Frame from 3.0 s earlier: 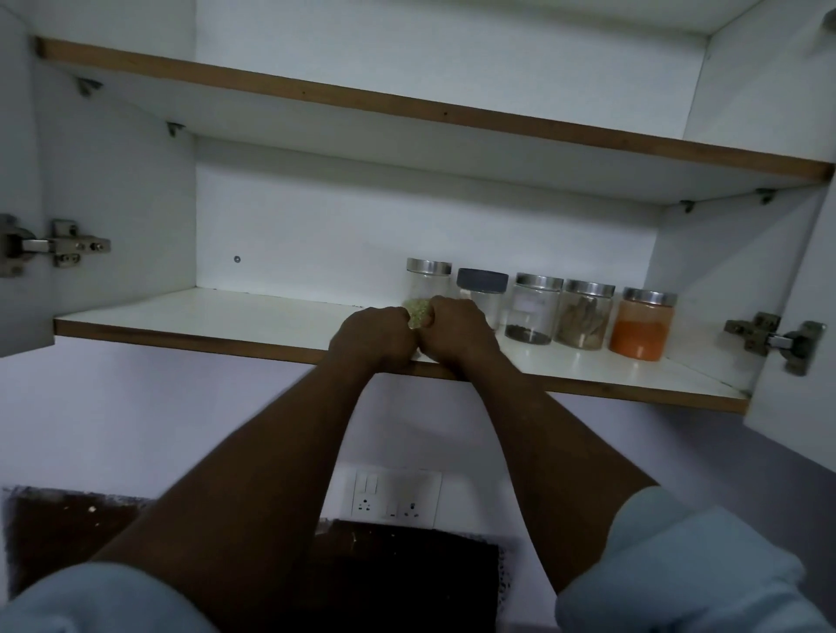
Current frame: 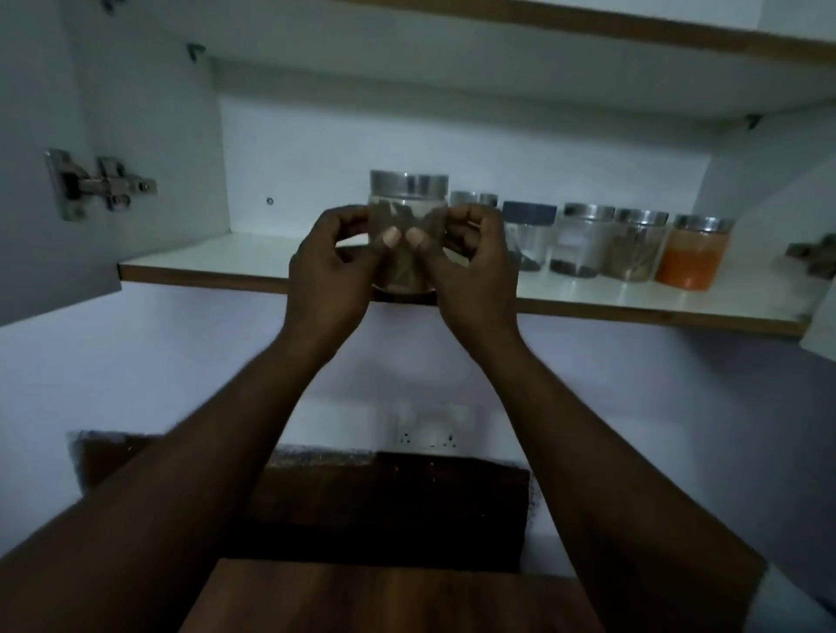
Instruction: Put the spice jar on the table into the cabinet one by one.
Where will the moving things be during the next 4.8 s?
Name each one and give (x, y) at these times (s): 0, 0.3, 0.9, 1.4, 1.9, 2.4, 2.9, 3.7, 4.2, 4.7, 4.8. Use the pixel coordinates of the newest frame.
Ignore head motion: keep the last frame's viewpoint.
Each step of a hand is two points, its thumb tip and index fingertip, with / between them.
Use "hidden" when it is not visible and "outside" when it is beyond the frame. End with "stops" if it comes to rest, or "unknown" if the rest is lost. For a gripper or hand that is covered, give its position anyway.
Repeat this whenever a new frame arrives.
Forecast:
steel-lidded jar of brown sticks: (408, 235) (393, 214) (412, 218) stops
steel-lidded jar of cloves: hidden hidden hidden hidden hidden outside outside outside (285, 487) (294, 167) (301, 165)
left hand: (390, 230)/(376, 215) (382, 203)/(383, 207) (413, 257)/(402, 218) (409, 260)/(382, 219) (381, 264)/(378, 277) (308, 491)/(322, 488) outside outside (289, 492)/(305, 462) (323, 199)/(289, 170) (330, 191)/(289, 171)
right hand: (424, 240)/(435, 221) (394, 227)/(401, 209) (395, 231)/(416, 220) (402, 235)/(431, 217) (408, 266)/(414, 280) (325, 504)/(326, 495) outside outside (311, 453)/(341, 422) (334, 170)/(361, 174) (328, 179)/(359, 169)

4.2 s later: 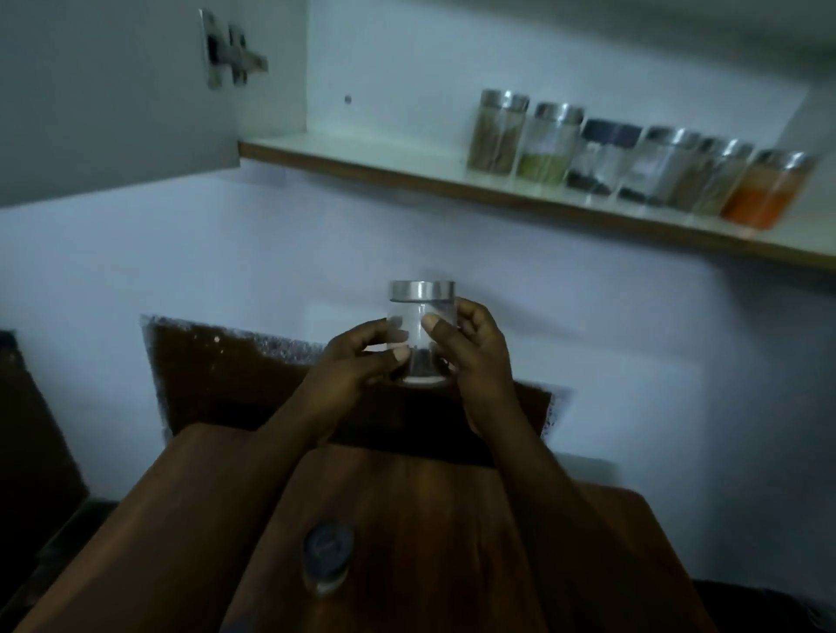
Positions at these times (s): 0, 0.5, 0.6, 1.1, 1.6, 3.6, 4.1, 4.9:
steel-lidded jar of cloves: (422, 332) (457, 51) (444, 54) (439, 106) (445, 114) hidden hidden (445, 112)
grey-lidded coriander powder jar: hidden hidden hidden hidden hidden hidden (286, 573) (429, 238)
left hand: (403, 349)/(408, 331) (457, 87)/(421, 56) (450, 84)/(409, 61) (436, 157)/(412, 130) (434, 165)/(413, 118) outside/(250, 609) (312, 566)/(277, 529) (412, 245)/(394, 216)
right hand: (424, 319)/(439, 304) (472, 58)/(487, 67) (450, 71)/(473, 65) (436, 142)/(450, 134) (438, 137)/(443, 142) outside/(248, 627) unknown

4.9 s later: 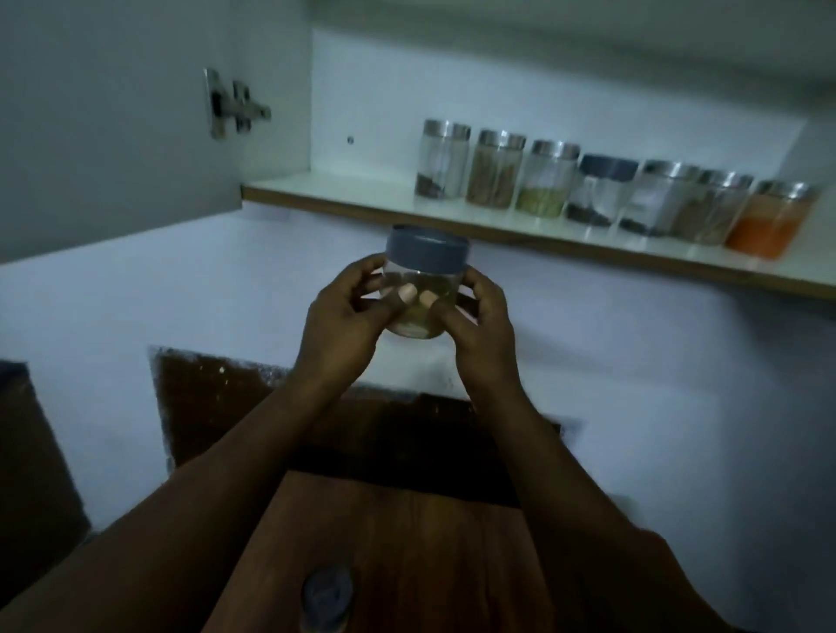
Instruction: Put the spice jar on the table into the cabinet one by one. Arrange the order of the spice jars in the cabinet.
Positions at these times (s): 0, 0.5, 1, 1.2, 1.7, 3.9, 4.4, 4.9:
grey-lidded coriander powder jar: (422, 281) (401, 130) (379, 145) (380, 153) (387, 153) hidden (389, 144) (389, 144)
grey-lidded garam masala jar: (327, 602) hidden hidden hidden hidden (374, 439) (382, 253) (340, 122)
left hand: (407, 286)/(391, 256) (398, 133)/(370, 118) (370, 164)/(360, 144) (375, 178)/(370, 169) (382, 185)/(379, 176) (374, 423)/(357, 413) (360, 248)/(361, 216) (328, 127)/(309, 107)
right hand: (432, 295)/(449, 269) (407, 136)/(424, 145) (375, 182)/(390, 170) (377, 186)/(392, 183) (386, 188)/(398, 177) unknown

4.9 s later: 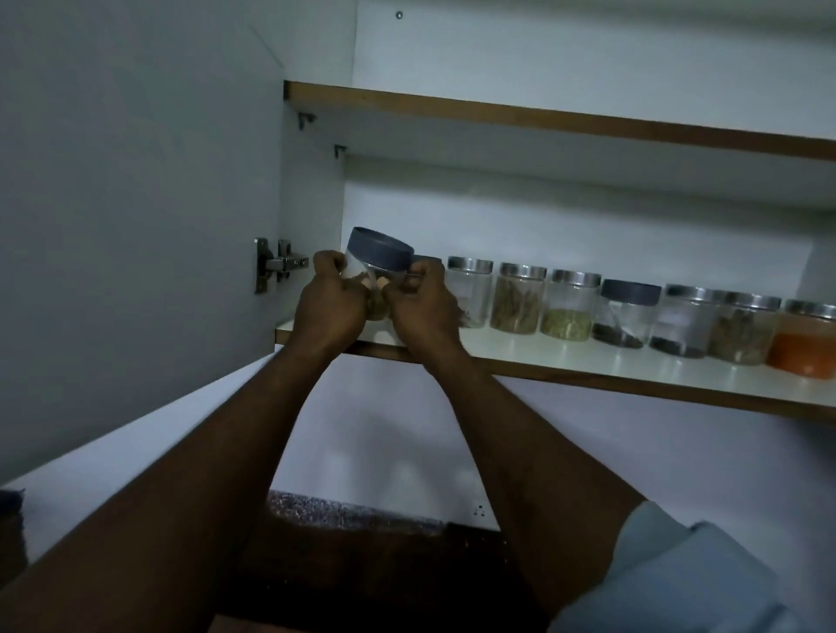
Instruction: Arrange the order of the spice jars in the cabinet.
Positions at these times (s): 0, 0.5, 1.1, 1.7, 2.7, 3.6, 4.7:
grey-lidded garam masala jar: (376, 271) (359, 280) (359, 280) (358, 280) (361, 279) (357, 279) (353, 278)
left hand: (364, 275)/(346, 256) (365, 293)/(340, 283) (356, 306)/(333, 298) (362, 299)/(325, 287) (380, 293)/(338, 279) (376, 299)/(336, 274) (352, 303)/(341, 295)
right hand: (380, 280)/(401, 271) (365, 298)/(371, 290) (361, 291)/(363, 294) (366, 296)/(381, 285) (373, 306)/(381, 296) (373, 314)/(373, 321) (363, 316)/(369, 321)

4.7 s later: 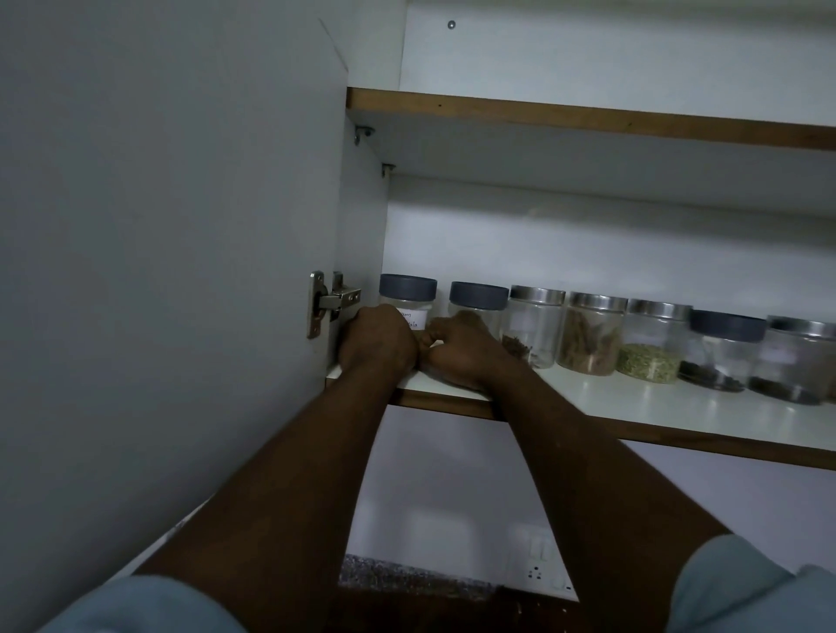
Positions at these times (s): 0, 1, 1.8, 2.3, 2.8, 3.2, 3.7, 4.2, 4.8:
grey-lidded coriander powder jar: (475, 316) (463, 317) (458, 320) stops
left hand: (406, 341)/(391, 330) (415, 348)/(408, 344) (415, 351)/(405, 340) (408, 348)/(398, 334) (405, 346)/(396, 330) (407, 344)/(392, 323) (407, 345)/(392, 330) (410, 344)/(390, 322) (412, 346)/(399, 333)
right hand: (419, 355)/(427, 362) (451, 313)/(486, 257) (449, 315)/(477, 277) (437, 319)/(478, 283) (444, 327)/(476, 288) (445, 329)/(473, 290) (438, 334)/(471, 289) (446, 334)/(475, 280) (445, 333)/(478, 276)

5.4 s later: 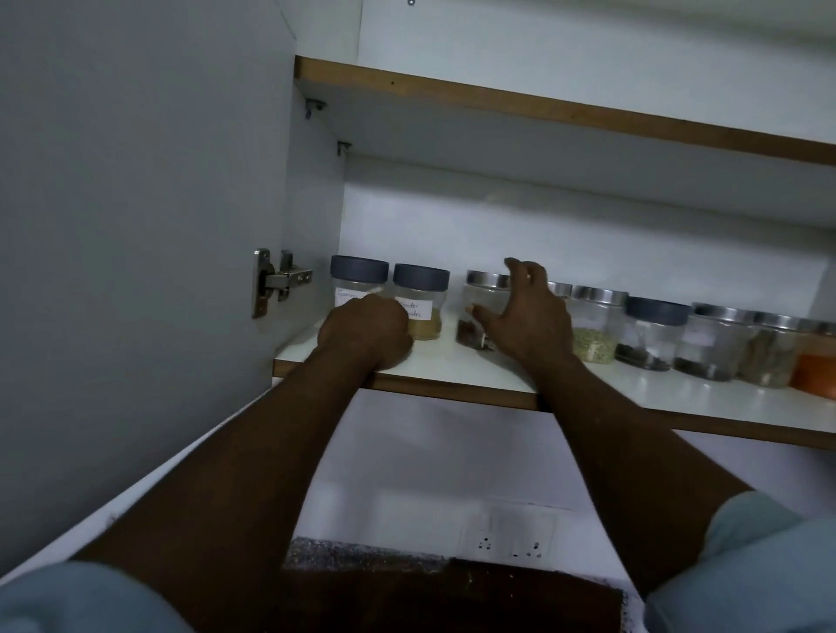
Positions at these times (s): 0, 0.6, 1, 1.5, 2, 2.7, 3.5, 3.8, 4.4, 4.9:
steel-lidded jar of brown sticks: (559, 298) (559, 298) (559, 298) (559, 298) (559, 298) (559, 298) (559, 298) (559, 298) (559, 298) (545, 317)
left hand: (410, 337)/(398, 334) (456, 343)/(435, 338) (449, 343)/(431, 335) (415, 332)/(398, 315) (458, 343)/(433, 342) (421, 330)/(396, 315) (428, 336)/(408, 319) (428, 336)/(409, 316) (459, 336)/(441, 334) (525, 356)/(515, 350)
right hand: (469, 306)/(512, 259) (460, 309)/(496, 276) (458, 314)/(495, 278) (460, 316)/(504, 276) (460, 319)/(498, 276) (464, 321)/(497, 269) (465, 320)/(499, 264) (468, 319)/(502, 262) (510, 278)/(552, 249) (521, 322)/(553, 286)

